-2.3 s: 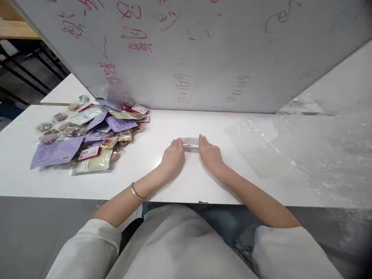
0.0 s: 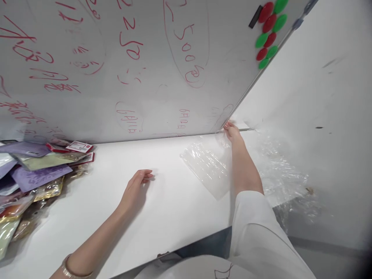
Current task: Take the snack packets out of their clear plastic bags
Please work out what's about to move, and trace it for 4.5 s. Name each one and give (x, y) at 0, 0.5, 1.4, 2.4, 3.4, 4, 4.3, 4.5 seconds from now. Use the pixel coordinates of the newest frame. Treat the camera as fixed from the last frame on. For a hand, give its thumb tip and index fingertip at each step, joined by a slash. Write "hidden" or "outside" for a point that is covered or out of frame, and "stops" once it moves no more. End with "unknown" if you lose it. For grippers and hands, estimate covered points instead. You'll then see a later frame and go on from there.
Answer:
small clear plastic bag: (207, 164) (203, 173) (146, 198) (139, 194) (142, 196) (148, 185) (148, 184) (151, 184)
small brown snack packet: hidden hidden hidden (147, 185) (149, 192) (153, 195) (156, 196) (154, 195)
small red and white snack packet: (80, 146) (80, 146) (80, 146) hidden (144, 186) (149, 192) stops
left hand: (143, 171)/(151, 173) (153, 178)/(154, 178) (73, 166)/(73, 155) (86, 149)/(93, 147) (140, 207)/(149, 183) (139, 193)/(141, 175) (145, 216)/(155, 192) (138, 202)/(148, 190)
right hand: (225, 121)/(226, 119) (197, 153)/(200, 153) (151, 192)/(154, 172) (170, 158)/(162, 157) (174, 212)/(160, 205) (161, 181)/(166, 184) (161, 186)/(161, 179) (167, 197)/(162, 186)

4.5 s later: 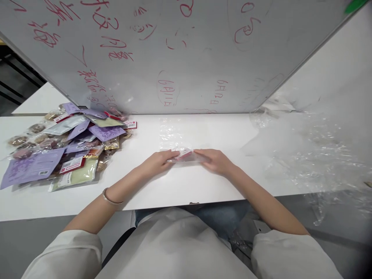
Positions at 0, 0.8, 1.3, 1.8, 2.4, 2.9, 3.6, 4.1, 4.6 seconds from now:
small clear plastic bag: (183, 150) (182, 151) (183, 151) (184, 152) (182, 144) (180, 143) (196, 132) (281, 111) hidden
small brown snack packet: (186, 158) (184, 153) (184, 153) (184, 153) (183, 143) (182, 143) (198, 132) hidden hidden
left hand: (174, 160)/(181, 154) (170, 159)/(176, 153) (173, 161)/(178, 152) (170, 149)/(174, 144) (168, 156)/(172, 148) (168, 150)/(172, 137) (189, 131)/(192, 125) (182, 140)/(185, 137) (184, 141)/(188, 141)
right hand: (198, 161)/(194, 152) (198, 165)/(192, 154) (199, 157)/(194, 149) (198, 149)/(201, 144) (196, 144)/(189, 130) (182, 137)/(181, 135) (198, 130)/(197, 127) (278, 99)/(276, 99) unknown

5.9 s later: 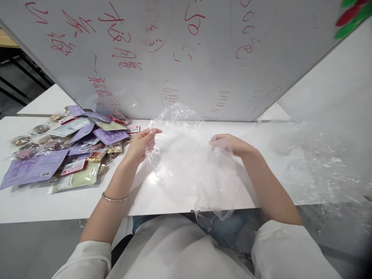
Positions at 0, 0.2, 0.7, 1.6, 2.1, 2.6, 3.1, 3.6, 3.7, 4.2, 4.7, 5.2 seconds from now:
large crinkled clear plastic bag: (195, 163) (187, 167) (176, 167) (177, 165) (177, 165) (180, 154) (177, 155) (176, 150) stops
purple snack packet: (110, 136) (110, 136) (110, 136) (169, 147) (181, 169) (168, 155) (168, 155) (168, 155) (168, 155) (168, 155) (168, 155) (172, 160)
green and silver snack packet: (112, 126) (112, 126) (112, 126) (183, 136) (191, 162) (188, 166) (188, 166) (188, 166) (188, 166) (188, 166) (188, 166) (181, 166)
left hand: (161, 131)/(162, 134) (156, 135)/(156, 132) (174, 151)/(173, 140) (164, 141)/(165, 142) (173, 176)/(174, 157) (147, 175)/(154, 171) (144, 156)/(145, 159) (144, 154)/(144, 159) (143, 153)/(142, 157) (139, 151)/(138, 157) (142, 155)/(142, 149) (161, 175)/(173, 154)
right hand: (210, 147)/(209, 147) (223, 149)/(221, 147) (180, 162)/(176, 148) (200, 147)/(205, 127) (202, 181)/(198, 157) (212, 169)/(207, 168) (202, 175)/(201, 162) (203, 181)/(199, 167) (212, 169)/(204, 164) (193, 180)/(184, 169) (216, 148)/(219, 140) (204, 165)/(194, 160)

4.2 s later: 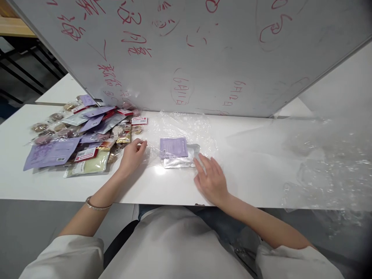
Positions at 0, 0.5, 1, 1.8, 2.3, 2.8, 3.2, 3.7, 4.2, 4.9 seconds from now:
large crinkled clear plastic bag: (181, 143) (182, 142) (182, 144) (191, 143) (191, 149) (190, 154) (190, 157) (194, 156) (197, 154) (193, 155)
purple snack packet: (174, 147) (174, 147) (180, 153) (174, 142) (173, 152) (183, 153) (183, 156) (183, 155) (188, 154) (194, 155)
green and silver snack packet: (184, 160) (184, 160) (188, 158) (195, 142) (192, 151) (202, 154) (200, 157) (200, 154) (200, 154) hidden
left hand: (146, 142)/(145, 148) (149, 147)/(149, 141) (167, 168)/(180, 147) (156, 144)/(154, 147) (159, 157)/(163, 144) (156, 147)/(158, 151) (163, 155)/(166, 145) (163, 150)/(171, 145) (181, 156)/(186, 154) (186, 165)/(194, 158)
right hand: (199, 175)/(191, 163) (225, 144)/(229, 136) (212, 160)/(201, 154) (228, 140)/(231, 145) (220, 152)/(218, 139) (223, 150)/(218, 155) (214, 157)/(213, 142) (198, 163)/(187, 152) (220, 143)/(223, 139) (196, 164)/(187, 151)

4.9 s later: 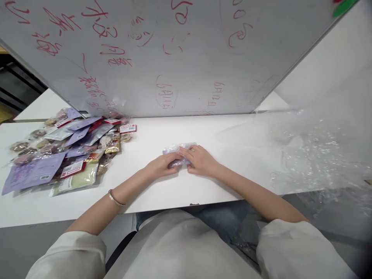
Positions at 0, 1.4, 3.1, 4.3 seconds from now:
smooth clear plastic bag: hidden (226, 136) (205, 144) (164, 163)
left hand: (178, 167)/(185, 160) (180, 153)/(182, 154) (172, 138)/(181, 135) (134, 146)/(123, 136)
right hand: (187, 165)/(178, 153) (227, 122)/(222, 124) unknown

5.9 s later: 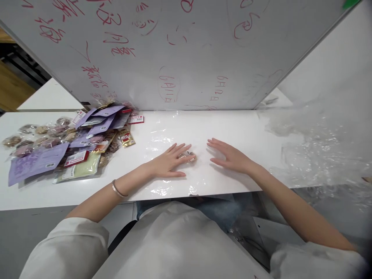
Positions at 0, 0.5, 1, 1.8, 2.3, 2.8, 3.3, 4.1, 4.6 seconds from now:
smooth clear plastic bag: (177, 155) (177, 155) (174, 150) (179, 138) (179, 136) (179, 139) (178, 141) (183, 138) (183, 152)
pair of round wrapped snacks: (189, 158) (182, 160) (182, 160) (183, 144) (183, 144) (184, 145) (184, 146) (183, 138) (183, 154)
left hand: (184, 173)/(195, 156) (145, 174)/(158, 162) (136, 164)/(152, 161) (155, 148)/(162, 139) (168, 154)/(178, 140) (166, 144)/(165, 150) (165, 151)/(173, 142) (164, 139)/(169, 133) (171, 155)/(172, 150)
right hand: (212, 156)/(206, 143) (222, 178)/(213, 157) (209, 152)/(208, 159) (210, 140)/(210, 134) (194, 157)/(185, 143) (197, 144)/(196, 147) (199, 145)/(196, 136) (197, 135)/(197, 132) (196, 152)/(195, 149)

